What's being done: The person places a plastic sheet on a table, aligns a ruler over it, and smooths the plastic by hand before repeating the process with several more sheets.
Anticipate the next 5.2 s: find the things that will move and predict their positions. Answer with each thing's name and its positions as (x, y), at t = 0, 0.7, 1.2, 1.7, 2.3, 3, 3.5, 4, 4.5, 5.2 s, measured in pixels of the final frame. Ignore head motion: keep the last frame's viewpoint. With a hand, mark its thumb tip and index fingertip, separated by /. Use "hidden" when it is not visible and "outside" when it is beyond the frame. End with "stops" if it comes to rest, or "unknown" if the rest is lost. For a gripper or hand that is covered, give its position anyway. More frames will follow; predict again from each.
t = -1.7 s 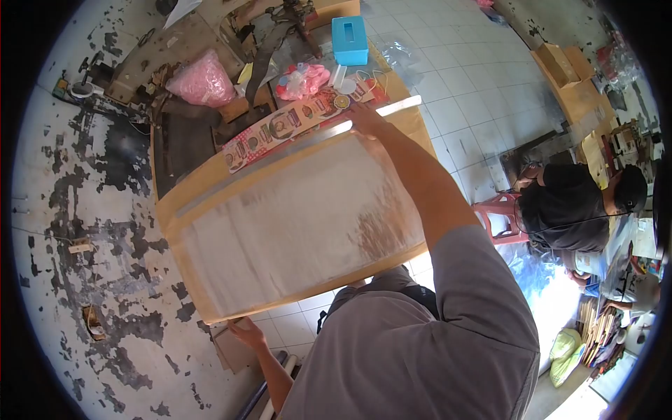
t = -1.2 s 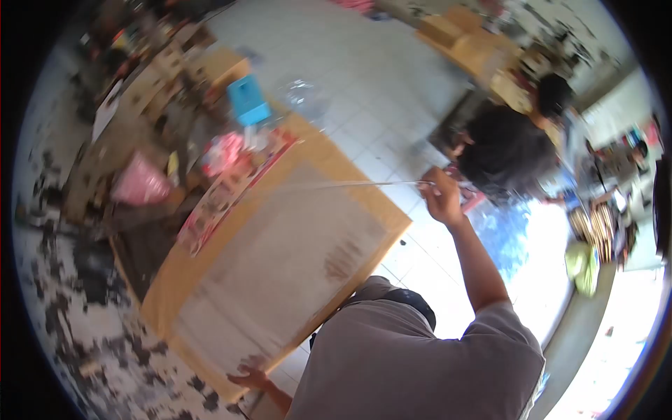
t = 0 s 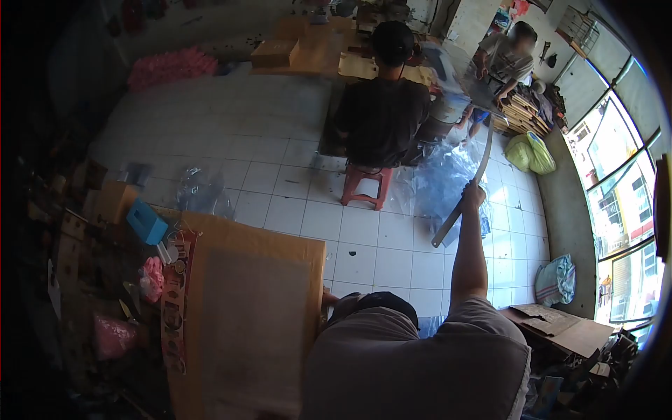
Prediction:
long metal ruler: (481, 171) (476, 134) hidden hidden hidden hidden hidden hidden hidden hidden
clear plastic sheets: (252, 336) (252, 336) (252, 336) (248, 345) (248, 347) (248, 350) (244, 348) (245, 345) (247, 345) (251, 360)
left hand: outside (260, 414)/outside outside outside stops
right hand: (475, 175)/(468, 180) (463, 143)/(468, 150) (258, 253)/(257, 245) (250, 261)/(252, 251) (249, 261)/(253, 252) (219, 249)/(204, 243) (212, 249)/(210, 246) (213, 248)/(210, 244) (212, 249)/(205, 244) (253, 255)/(260, 247)

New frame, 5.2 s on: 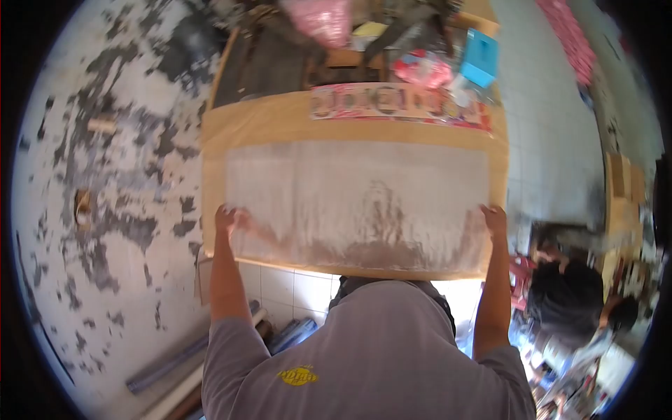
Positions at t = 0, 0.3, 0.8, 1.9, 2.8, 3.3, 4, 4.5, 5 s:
clear plastic sheets: (357, 204) (347, 203) (339, 205) (439, 213) (254, 225) (163, 228) (236, 211) (301, 206) (382, 208)
left hand: (236, 209)/(226, 204) (236, 209)/(229, 204) (225, 220)/(216, 216) (325, 260)/(298, 237) unknown
right hand: (481, 207)/(488, 212) (481, 207)/(486, 210) (484, 207)/(488, 208) (606, 207)/(609, 190) unknown

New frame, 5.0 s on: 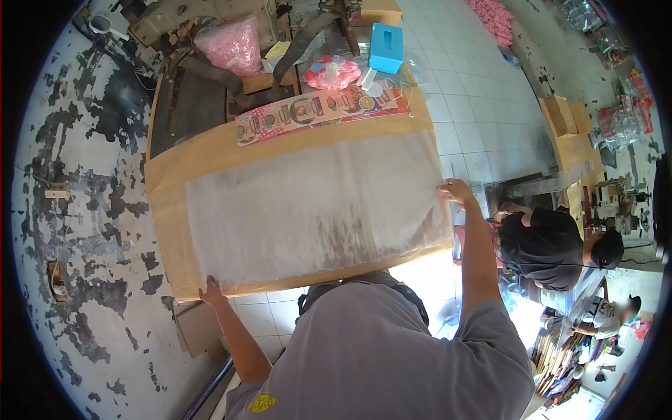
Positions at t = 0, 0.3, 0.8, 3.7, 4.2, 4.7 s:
clear plastic sheets: (320, 210) (315, 211) (306, 209) (358, 219) stops
left hand: (208, 275)/(200, 283) (209, 273)/(198, 269) (197, 245)/(197, 243) unknown

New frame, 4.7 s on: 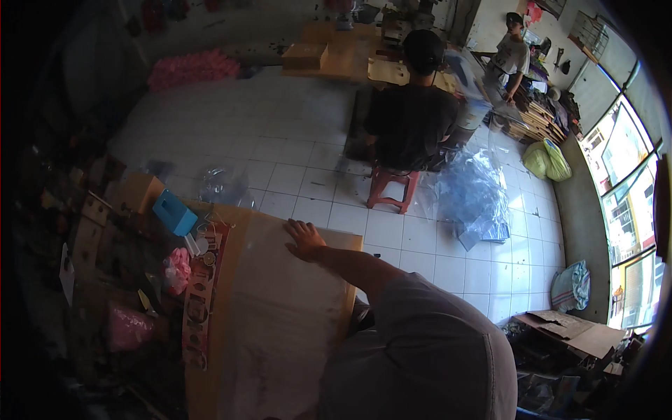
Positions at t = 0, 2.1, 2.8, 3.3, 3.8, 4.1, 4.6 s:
clear plastic sheets: (286, 328) hidden hidden outside (273, 396) (270, 394) (272, 348)

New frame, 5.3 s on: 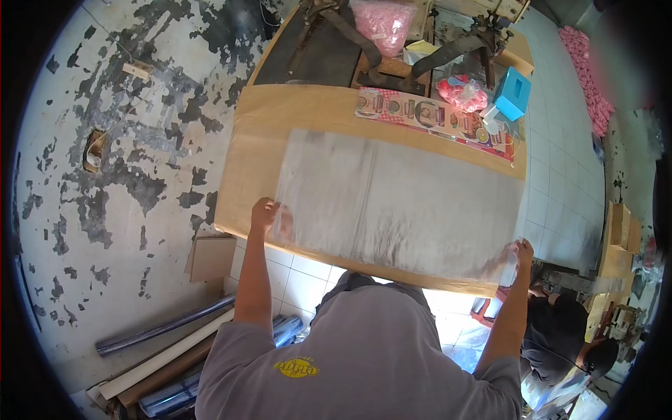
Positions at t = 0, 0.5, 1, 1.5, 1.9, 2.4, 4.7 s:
clear plastic sheets: (404, 205) (404, 203) (408, 201) (409, 197) (437, 204) (452, 219) (229, 179)
left hand: (279, 203)/(274, 206) (281, 205)/(274, 205) (303, 171)/(288, 153) (306, 169)/(290, 152) (323, 176)/(307, 157) (335, 257)/(315, 237) (364, 240)/(361, 255)
right hand: (518, 240)/(518, 239) (517, 241)/(517, 239) (518, 241)/(519, 242) (520, 235)/(520, 238) (545, 236)/(546, 238) (569, 234)/(572, 224) (120, 139)/(129, 129)

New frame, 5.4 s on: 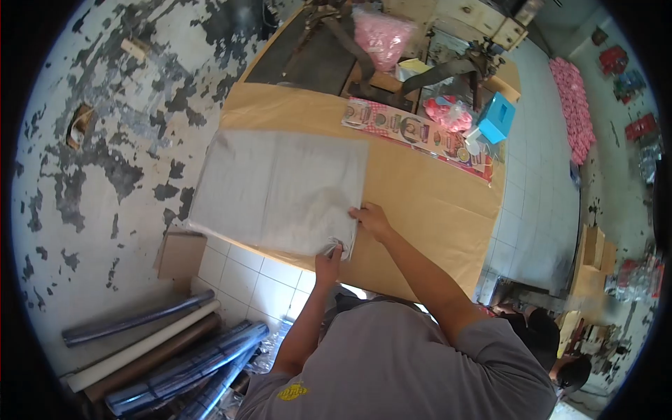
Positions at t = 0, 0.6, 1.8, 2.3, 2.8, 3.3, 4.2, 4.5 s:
clear plastic sheets: (273, 193) (342, 208) (374, 216) (375, 215) (375, 210) (383, 209) (365, 209) (360, 208)
left hand: (339, 245)/(338, 260) (266, 241)/(266, 240) (234, 193)/(225, 188) (232, 191)/(221, 183) (233, 193)/(220, 185) (234, 194)/(224, 190) stops
right hand: (351, 211)/(352, 212) (451, 249)/(453, 244) (466, 258)/(467, 255) (481, 225)/(489, 214) (480, 199)/(477, 193) (480, 193)/(484, 198) (455, 241)/(474, 229) (453, 239)/(472, 226)

